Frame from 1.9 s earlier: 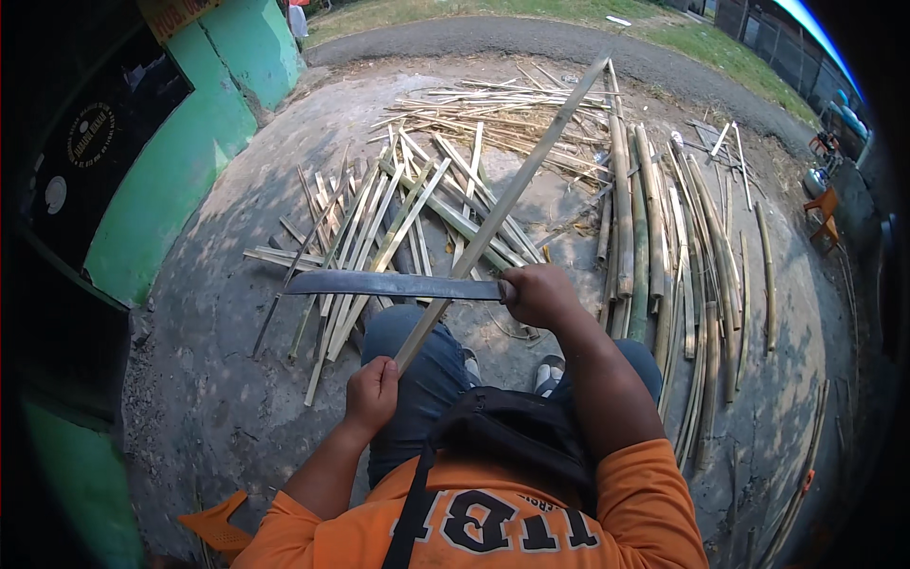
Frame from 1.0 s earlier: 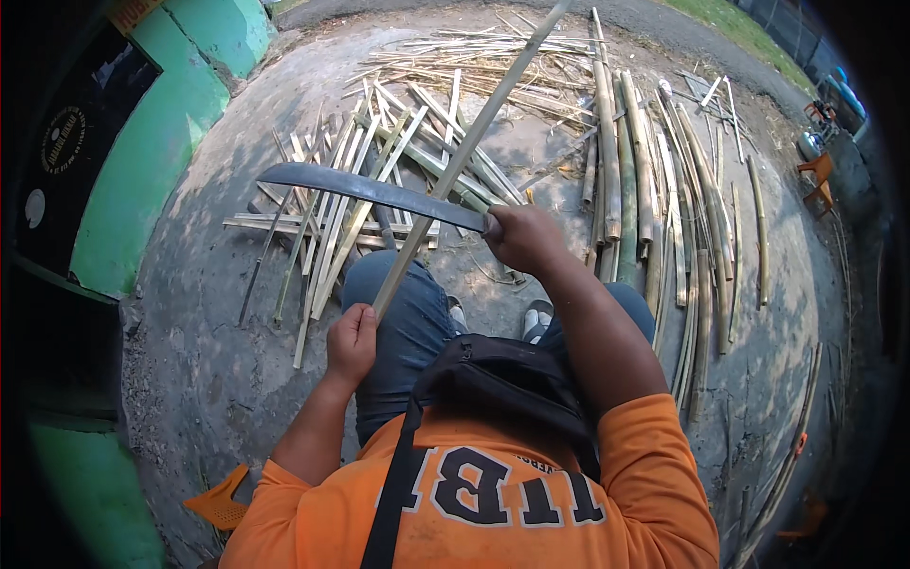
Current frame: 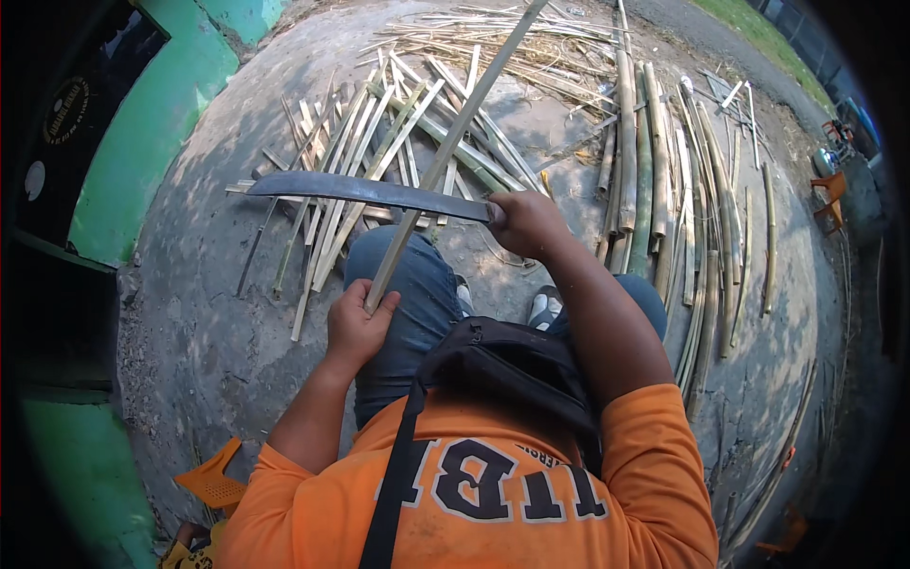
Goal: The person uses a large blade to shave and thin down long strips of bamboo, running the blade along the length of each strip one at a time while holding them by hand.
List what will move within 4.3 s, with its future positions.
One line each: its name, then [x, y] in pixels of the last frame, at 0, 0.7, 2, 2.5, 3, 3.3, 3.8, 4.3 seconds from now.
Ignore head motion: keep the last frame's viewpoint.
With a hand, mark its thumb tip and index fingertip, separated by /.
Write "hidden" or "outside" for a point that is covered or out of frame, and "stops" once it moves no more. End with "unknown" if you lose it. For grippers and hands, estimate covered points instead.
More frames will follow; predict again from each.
large steel machete: [391, 195] [362, 249] [378, 204] [392, 178] [408, 148] [394, 167] [388, 178] [377, 178]
long bamboo strip: [449, 142] [443, 152] [449, 134] [453, 132] [484, 109] [492, 99] [491, 108] [476, 110]
left hand: [401, 292]/[382, 293] [396, 289]/[382, 293] [412, 255]/[395, 263] [406, 257]/[390, 263] [402, 268]/[384, 271] [403, 278]/[386, 280] [376, 290]/[358, 291] [377, 274]/[358, 275]
right hand: [494, 214]/[499, 215] [478, 231]/[481, 229] [502, 199]/[510, 201] [514, 191]/[518, 190] [522, 189]/[528, 188] [508, 199]/[518, 195] [517, 193]/[523, 196] [500, 197]/[507, 197]

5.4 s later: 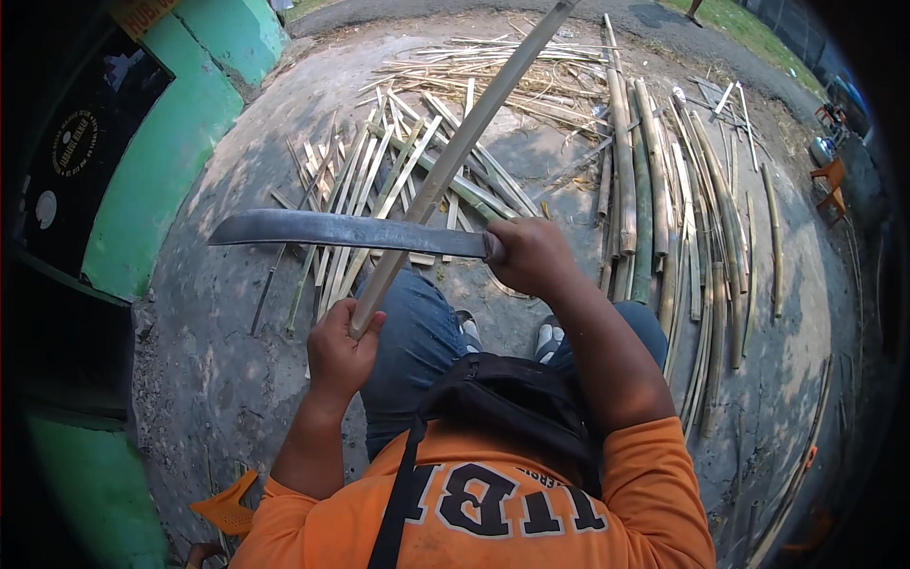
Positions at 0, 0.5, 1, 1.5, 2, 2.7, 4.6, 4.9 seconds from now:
large steel machete: [370, 233] [366, 241] [368, 231] [375, 234] [392, 195] [404, 208] [615, 120] [631, 130]
long bamboo strip: [451, 161] [460, 164] [460, 173] [477, 164] [451, 167] [470, 165] [441, 166] [428, 158]
left hand: [384, 312]/[364, 311] [394, 314]/[376, 315] [399, 315]/[380, 312] [404, 320]/[385, 316] [392, 316]/[378, 318] [399, 315]/[383, 314] [352, 339]/[336, 339] [349, 334]/[334, 335]
right hand: [494, 240]/[501, 241] [489, 248]/[494, 245] [482, 255]/[488, 250] [487, 246]/[493, 247] [503, 231]/[510, 228] [510, 238]/[523, 234] [579, 174]/[585, 193] [585, 173]/[593, 191]

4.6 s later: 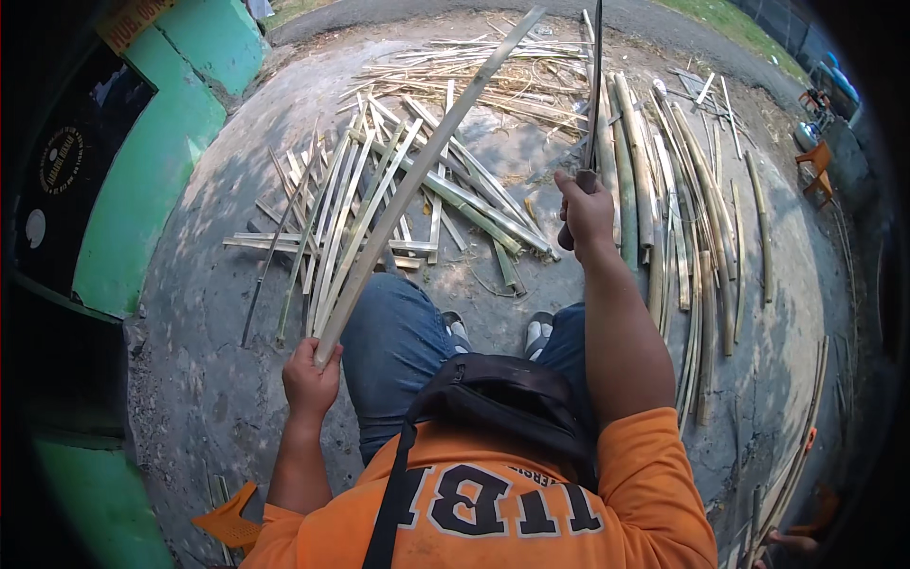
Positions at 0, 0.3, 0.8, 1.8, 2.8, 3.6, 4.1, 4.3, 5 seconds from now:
large steel machete: [593, 114] [609, 123] [614, 160] [577, 130] [595, 128] [587, 119] [389, 188] [373, 236] [371, 243]
long bamboo strip: [421, 168] [408, 160] [410, 158] [439, 134] [517, 178] [503, 190] [432, 158] [430, 168] [436, 165]
left hand: [340, 345]/[325, 345] [337, 339]/[323, 342] [330, 342]/[317, 344] [345, 323]/[328, 325] [417, 303]/[394, 299] [420, 354]/[400, 355] [399, 305]/[378, 313] stops
right hand: [559, 170]/[566, 188] [565, 168]/[573, 185] [569, 167]/[567, 181] [528, 178]/[535, 187] [537, 171]/[529, 170] [534, 173]/[529, 174] [476, 245]/[485, 238] [463, 261]/[475, 253] [469, 246]/[478, 247]

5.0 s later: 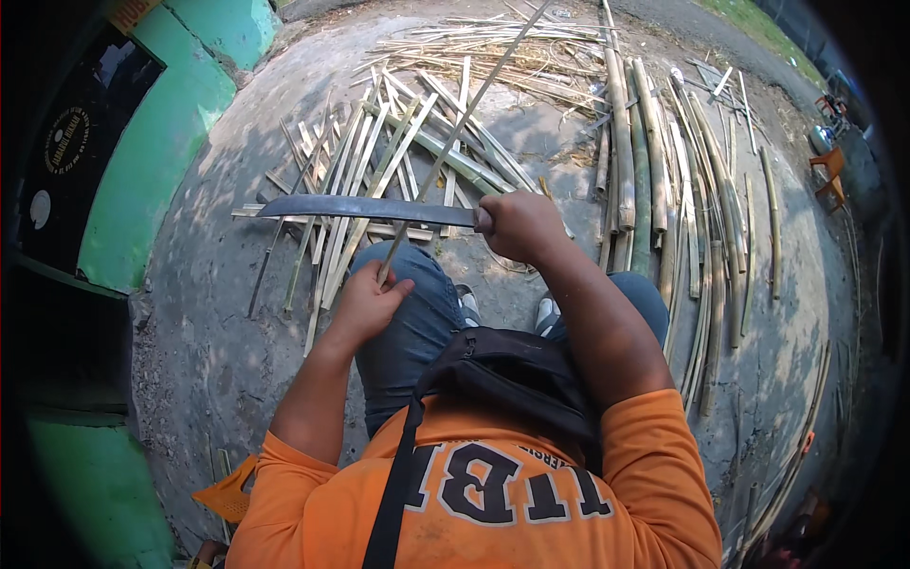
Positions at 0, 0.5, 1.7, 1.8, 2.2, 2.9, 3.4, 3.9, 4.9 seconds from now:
large steel machete: [387, 209] [395, 209] [406, 173] [386, 215] [393, 188] [417, 157] [419, 141] [405, 174] [396, 214]
long bamboo strip: [455, 134] [461, 134] [466, 140] [471, 141] [464, 141] [466, 137] [479, 135] [479, 136] [487, 135]
right hand: [486, 215]/[495, 217] [496, 220]/[500, 217] [501, 203]/[508, 205] [490, 225]/[495, 223] [494, 212]/[498, 213] [511, 195]/[517, 197] [514, 186]/[518, 189] [511, 197]/[515, 198] [500, 210]/[507, 208]

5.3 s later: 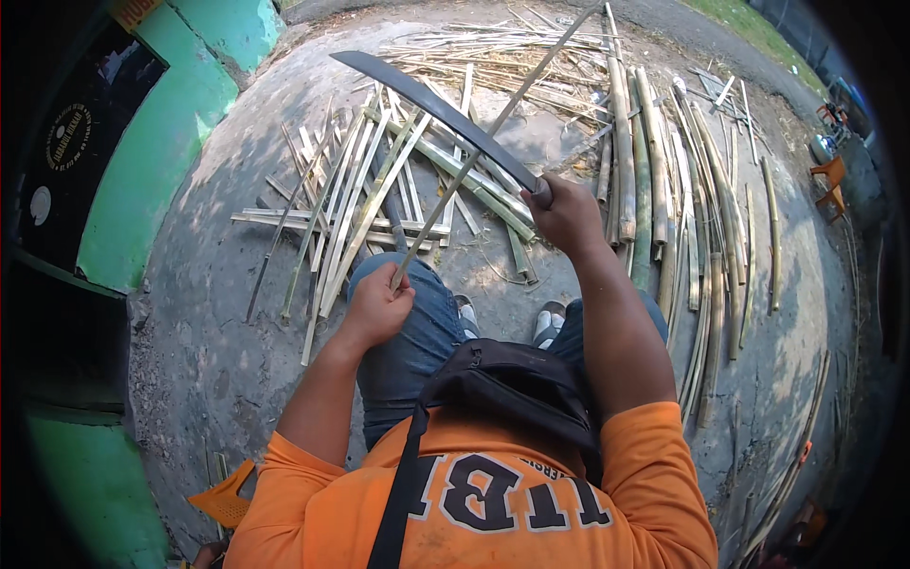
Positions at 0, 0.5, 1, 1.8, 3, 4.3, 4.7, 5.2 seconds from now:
large steel machete: [455, 119] [524, 92] [425, 149] [402, 213] [399, 208] [395, 204] [389, 225] [385, 224]
long bamboo strip: [486, 138] [492, 137] [498, 139] [446, 149] [471, 146] [474, 142] [472, 148] [461, 144]
right hand: [534, 191]/[540, 189] [563, 175]/[571, 179] [504, 218]/[521, 214] [503, 228]/[509, 226] [502, 224]/[505, 222] [496, 227]/[499, 226] [492, 230]/[498, 231] [486, 237]/[491, 235]

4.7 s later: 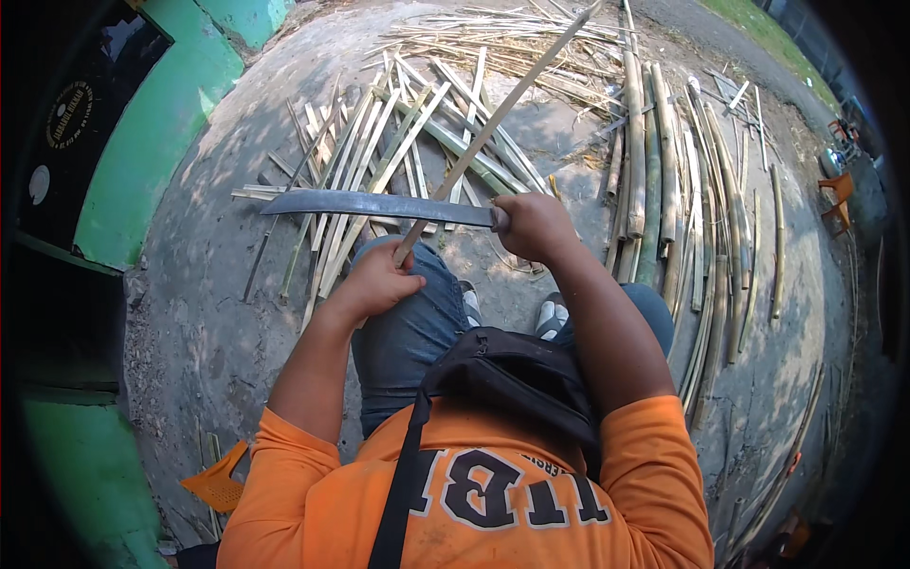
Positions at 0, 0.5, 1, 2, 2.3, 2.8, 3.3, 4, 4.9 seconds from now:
large steel machete: [395, 206] [391, 206] [379, 215] [395, 207] [411, 178] [425, 167] [439, 144] [418, 195] [495, 102]
long bamboo strip: [486, 131] [475, 127] [481, 130] [504, 133] [501, 129] [511, 130] [516, 127] [523, 129] [516, 118]
right hand: [502, 217]/[509, 218] [496, 224]/[501, 222] [489, 219]/[489, 220] [504, 218]/[507, 219] [514, 213]/[513, 211] [517, 206]/[523, 206] [532, 197]/[536, 198] [526, 215]/[528, 212] [561, 175]/[567, 182]

